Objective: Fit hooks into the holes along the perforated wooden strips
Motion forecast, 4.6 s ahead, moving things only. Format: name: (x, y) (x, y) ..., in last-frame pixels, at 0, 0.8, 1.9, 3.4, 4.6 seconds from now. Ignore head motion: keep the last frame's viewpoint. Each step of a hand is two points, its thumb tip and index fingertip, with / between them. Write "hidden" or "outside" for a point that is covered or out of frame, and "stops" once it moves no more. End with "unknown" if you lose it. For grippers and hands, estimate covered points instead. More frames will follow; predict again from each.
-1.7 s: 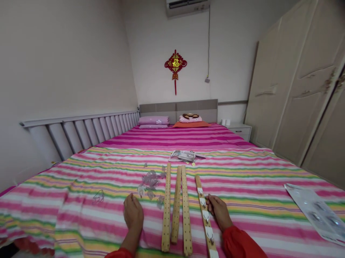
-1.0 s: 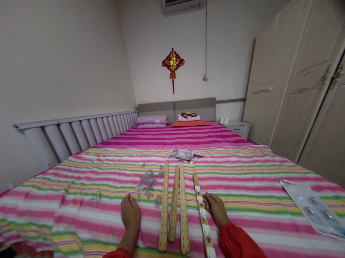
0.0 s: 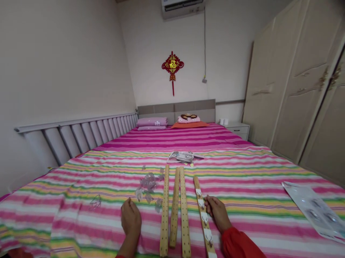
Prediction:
clear adhesive hook: hidden hidden (164, 207) (197, 180) (196, 181)
left hand: (131, 201)/(130, 198) (133, 208)/(134, 204) (162, 210)/(163, 208) (198, 179)/(195, 181) (193, 182)/(196, 180)
right hand: (206, 194)/(205, 202) (212, 206)/(211, 211) (213, 209)/(213, 219) (200, 179)/(203, 184) (199, 181)/(202, 186)

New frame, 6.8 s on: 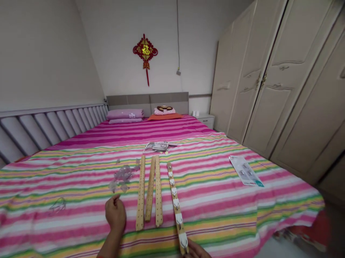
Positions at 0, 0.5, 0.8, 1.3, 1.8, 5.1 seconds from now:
left hand: (118, 198)/(120, 195) (120, 198)/(122, 196) (121, 198)/(122, 196) (121, 199)/(122, 197) (121, 199)/(123, 197) (118, 196)/(118, 201)

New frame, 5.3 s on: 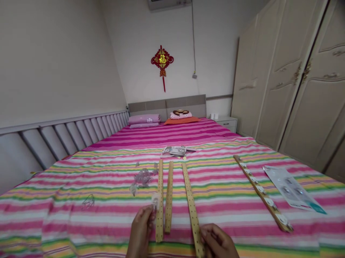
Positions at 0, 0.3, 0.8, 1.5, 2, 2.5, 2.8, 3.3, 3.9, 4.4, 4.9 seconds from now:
clear adhesive hook: (155, 202) (182, 221) (197, 235) (200, 240) (200, 241) (200, 241) (200, 242) stops
clear adhesive hook: hidden hidden hidden hidden hidden hidden hidden (135, 189) (134, 191) (164, 198) (178, 220)
left hand: (153, 205)/(152, 210) (181, 224)/(179, 229) (195, 235)/(194, 246) (196, 240)/(193, 251) (192, 226)/(197, 240) (198, 222)/(195, 239) (196, 220)/(196, 238) (147, 200)/(145, 202) (134, 194)/(133, 198) (170, 203)/(168, 204) (178, 223)/(178, 223)

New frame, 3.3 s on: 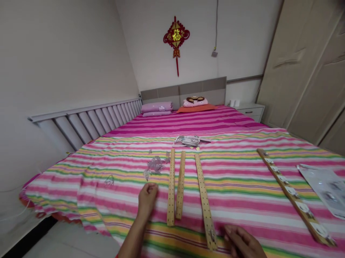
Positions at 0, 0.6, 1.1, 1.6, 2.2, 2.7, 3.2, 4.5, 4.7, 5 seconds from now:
clear adhesive hook: (147, 176) (147, 177) (175, 188) (189, 211) (200, 202) (205, 201) (212, 195) (205, 207) stops
clear adhesive hook: hidden hidden hidden hidden (160, 244) (157, 241) (155, 175) stops
left hand: (159, 186)/(157, 188) (147, 180)/(145, 182) (181, 193)/(179, 193) (189, 213)/(189, 213) (157, 230)/(156, 224) (155, 240)/(160, 241) (150, 176)/(153, 169) (202, 205)/(205, 199) stops

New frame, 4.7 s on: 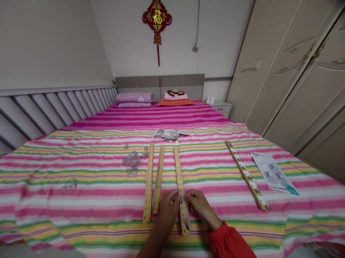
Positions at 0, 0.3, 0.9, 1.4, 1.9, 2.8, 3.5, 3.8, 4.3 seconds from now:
clear adhesive hook: (132, 172) (132, 172) (132, 172) (132, 172) (132, 175) (169, 185) (183, 189) stops
left hand: (178, 197)/(181, 191) (179, 197)/(182, 191) (178, 201)/(180, 191) (165, 190)/(165, 181) (137, 173)/(126, 169) (164, 177)/(170, 183) (184, 188)/(181, 186) (189, 197)/(184, 186) (186, 194)/(182, 185)
right hand: (186, 196)/(187, 201) (185, 194)/(187, 200) (184, 200)/(189, 197) (187, 193)/(191, 199) (188, 192)/(192, 200) (179, 193)/(180, 189) (187, 188)/(185, 186) stops

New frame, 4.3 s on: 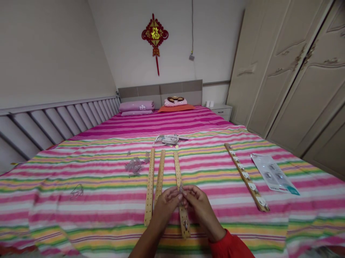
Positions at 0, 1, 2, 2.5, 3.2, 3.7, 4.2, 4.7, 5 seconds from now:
clear adhesive hook: (181, 191) (182, 184) (180, 185) stops
left hand: (183, 195)/(181, 188) (181, 179)/(178, 177) (179, 180)/(177, 181) (178, 182)/(176, 181) (179, 182)/(176, 181) (179, 179)/(175, 182) (147, 176)/(148, 174) (134, 177)/(137, 176) (133, 175)/(132, 175)
right hand: (182, 190)/(182, 189) (185, 184)/(187, 189) (183, 184)/(186, 189) (182, 184)/(186, 189) (181, 185)/(187, 189) (183, 189)/(187, 187) (183, 182)/(190, 193) stops

